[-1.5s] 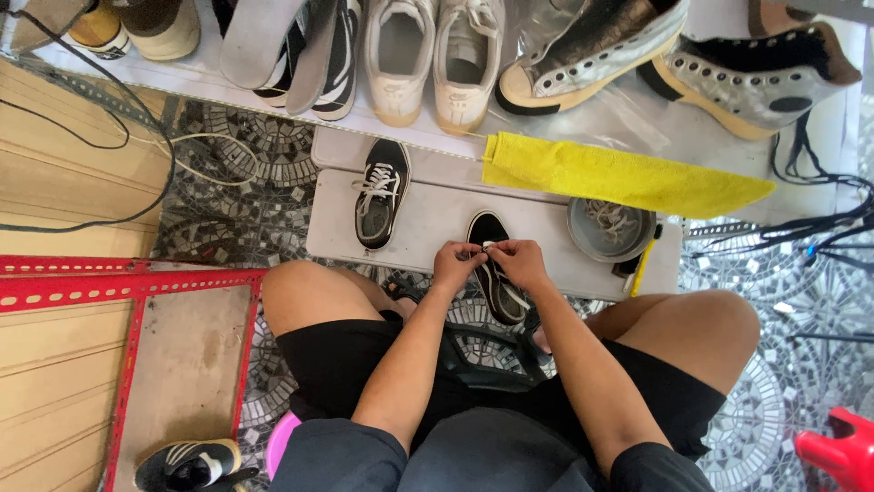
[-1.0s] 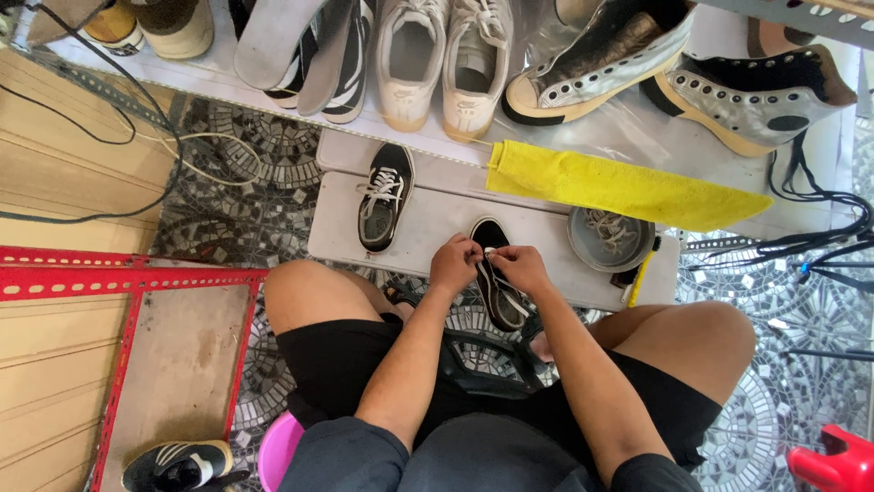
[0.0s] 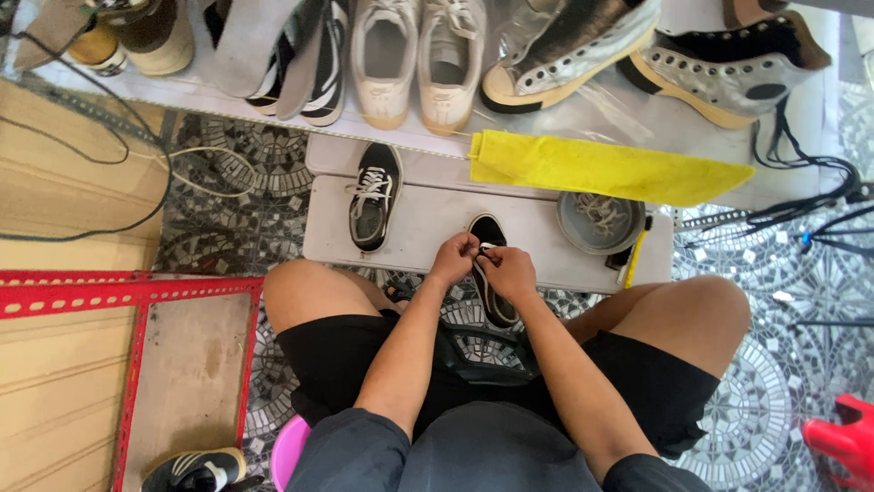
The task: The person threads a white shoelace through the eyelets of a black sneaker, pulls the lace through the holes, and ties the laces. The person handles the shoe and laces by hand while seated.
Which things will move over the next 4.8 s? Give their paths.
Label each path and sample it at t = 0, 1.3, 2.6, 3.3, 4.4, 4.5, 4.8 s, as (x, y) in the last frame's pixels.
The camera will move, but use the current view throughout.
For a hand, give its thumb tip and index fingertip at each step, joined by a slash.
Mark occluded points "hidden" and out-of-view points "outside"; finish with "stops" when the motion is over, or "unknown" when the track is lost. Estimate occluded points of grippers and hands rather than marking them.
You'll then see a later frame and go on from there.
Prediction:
black sneaker: (493, 271) (492, 273) (483, 262) (484, 273) (477, 241) (492, 242) (492, 242)
white shoelace: (483, 254) (484, 257) (482, 270) (480, 275) (517, 286) (533, 276) (538, 287)
left hand: (474, 246)/(477, 247) (475, 246)/(478, 252) (472, 257)/(472, 256) (472, 252)/(470, 248) (477, 238)/(468, 229) (492, 231)/(488, 214) (571, 309)/(567, 278)
right hand: (483, 259)/(485, 255) (485, 255)/(487, 255) (485, 263)/(483, 269) (492, 254)/(492, 253) (564, 262)/(566, 266) (571, 264)/(570, 272) (567, 292)/(561, 300)

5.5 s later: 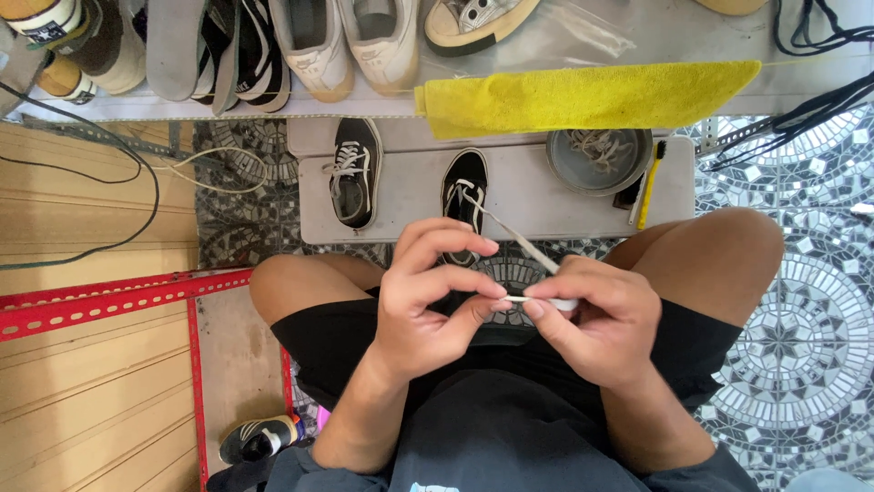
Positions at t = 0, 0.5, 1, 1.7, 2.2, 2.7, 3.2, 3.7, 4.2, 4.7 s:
white shoelace: (527, 247) (535, 241) (540, 239) (542, 240) (546, 234) (557, 233) (548, 232) (534, 234) (493, 237) (506, 223)
left hand: (510, 296)/(500, 293) (508, 330)/(488, 292) (524, 330)/(516, 314) (496, 310)/(503, 330) (489, 302)/(494, 313) (509, 329)/(504, 335) (457, 280)/(450, 237) (483, 305)/(481, 300) (482, 286)/(485, 286) (473, 259)/(478, 264)
right hand: (524, 300)/(529, 292) (538, 292)/(539, 302) (540, 301)/(534, 314) (537, 313)/(529, 325) (566, 288)/(555, 315) (569, 280)/(567, 304) (555, 277)/(549, 304) (518, 304)/(509, 299) (490, 299)/(481, 305) (488, 271)/(489, 262)

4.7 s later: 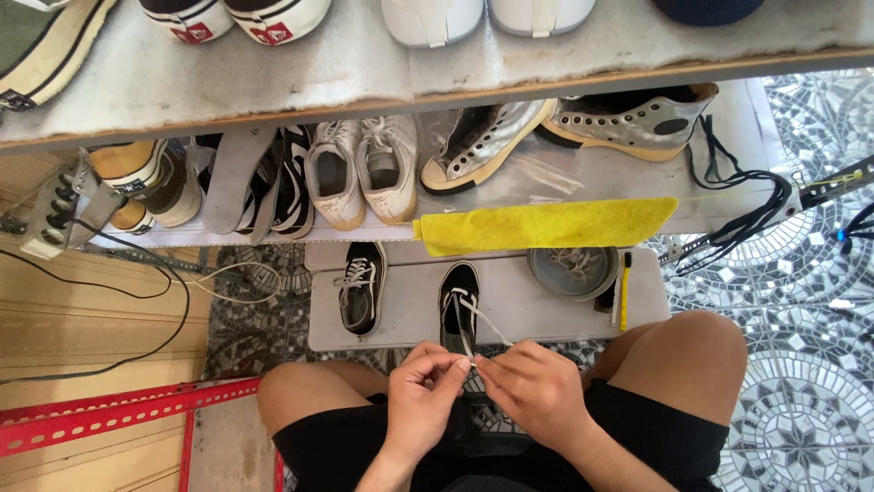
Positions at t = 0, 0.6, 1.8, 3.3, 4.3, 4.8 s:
white shoelace: (492, 328) (483, 330) (480, 343) (474, 354) (402, 337) (422, 310)
left hand: (465, 361)/(470, 365) (474, 369)/(475, 373) (476, 402)/(475, 419) (407, 425)/(410, 466) (335, 351)/(364, 345) (356, 328)/(377, 357)
right hand: (478, 371)/(477, 363) (476, 379)/(476, 373) (481, 410)/(481, 404) (506, 383)/(508, 397) (455, 324)/(476, 304) (458, 308)/(454, 307)

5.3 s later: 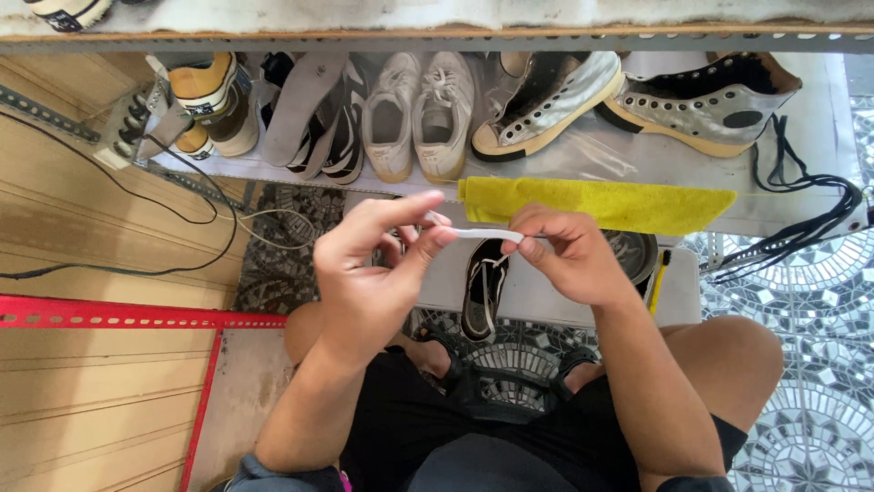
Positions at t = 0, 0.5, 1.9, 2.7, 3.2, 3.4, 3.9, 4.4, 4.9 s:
white shoelace: (483, 234) (527, 298) (541, 278) (540, 281) (539, 291) (532, 283) (533, 280) (514, 250) (551, 274)
left hand: (448, 229)/(437, 198) (533, 294)/(523, 283) (517, 301)/(548, 310) (542, 317)/(537, 306) (541, 328)/(538, 339) (548, 338)/(545, 362) (525, 348)/(553, 368) (516, 314)/(542, 323) (546, 321)/(535, 304)
right hand: (517, 241)/(503, 246) (538, 300)/(529, 282) (538, 327)/(535, 338) (548, 314)/(549, 323) (542, 337)/(543, 358) (541, 360)/(549, 370) (545, 368)/(553, 383) (549, 327)/(559, 359) (546, 311)/(549, 307)

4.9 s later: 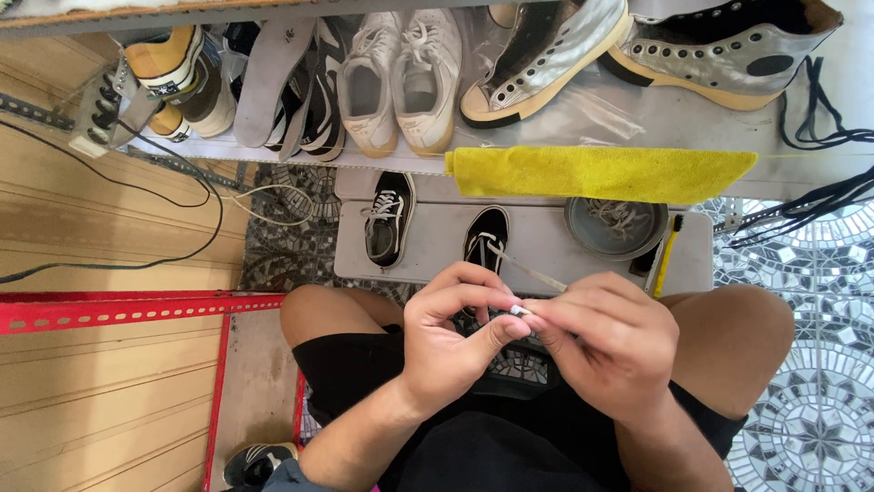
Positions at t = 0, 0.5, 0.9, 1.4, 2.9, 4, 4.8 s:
white shoelace: (533, 272) (524, 281) (515, 277) (526, 274) (509, 283) (530, 257) (532, 256)
left hand: (527, 325)/(516, 305) (519, 337)/(519, 337) (505, 318)/(507, 344) (485, 306)/(486, 324) (468, 330)/(489, 348) (455, 317)/(463, 313) (479, 305)/(487, 291)
right hand: (527, 313)/(530, 308) (528, 342)/(525, 349) (513, 331)/(517, 355) (510, 329)/(516, 325) (511, 334)/(508, 340) (599, 235)/(601, 235) (600, 227)/(599, 229)

